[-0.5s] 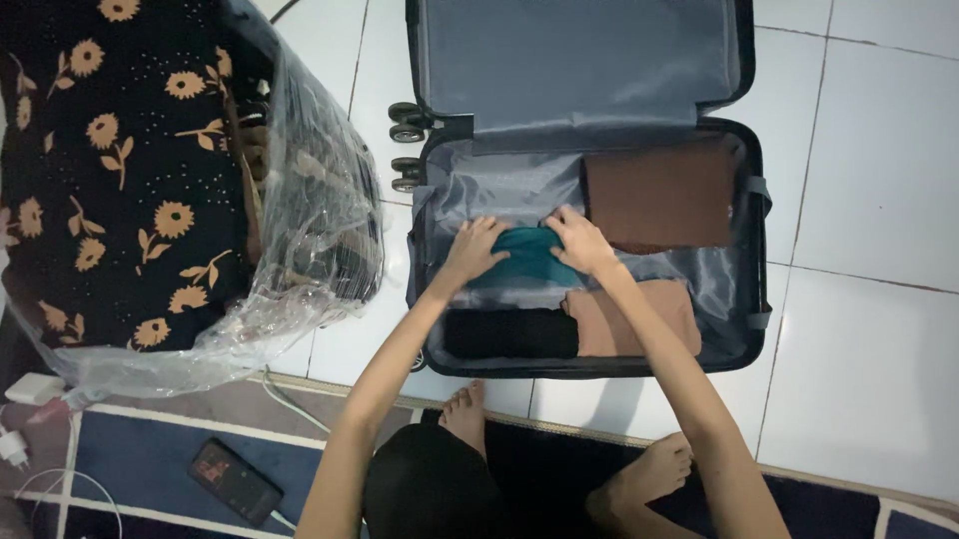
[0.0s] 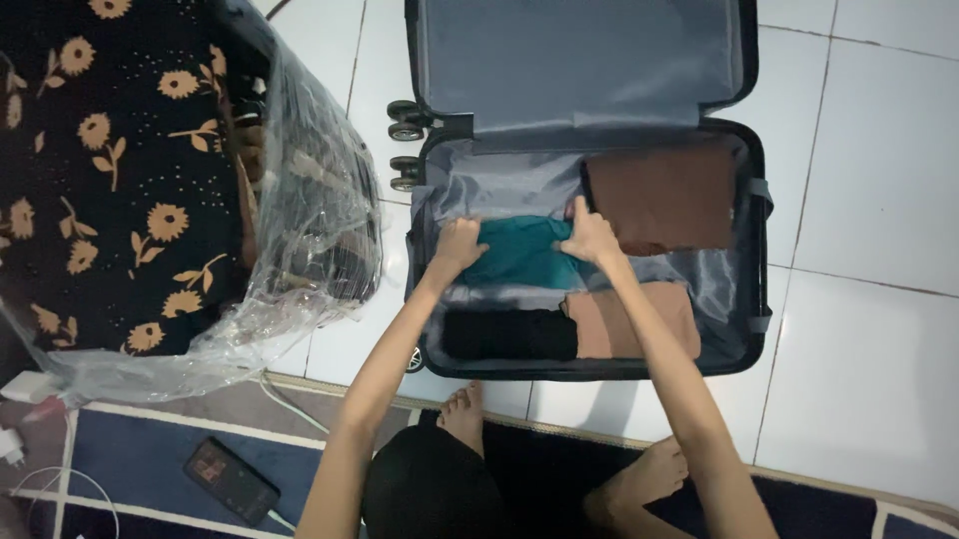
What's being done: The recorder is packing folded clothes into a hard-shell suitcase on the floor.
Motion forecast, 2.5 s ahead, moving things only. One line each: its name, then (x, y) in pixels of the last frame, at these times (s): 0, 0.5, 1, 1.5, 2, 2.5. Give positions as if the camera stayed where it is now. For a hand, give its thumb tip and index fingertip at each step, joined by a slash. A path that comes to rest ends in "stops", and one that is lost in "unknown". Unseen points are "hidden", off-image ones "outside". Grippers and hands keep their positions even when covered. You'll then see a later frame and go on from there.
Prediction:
teal cloth: (523, 252) (499, 246) (518, 242) (517, 271) (514, 274) (509, 295)
left hand: (492, 247)/(479, 220) (502, 233)/(499, 222) (497, 261)/(511, 226) (506, 277)/(498, 254) (514, 286)/(504, 255) (507, 315)/(496, 267)
right hand: (553, 247)/(574, 211) (505, 264)/(520, 228) (540, 270)/(527, 233) (524, 277)/(529, 253) (511, 255)/(531, 236) (513, 280)/(517, 263)

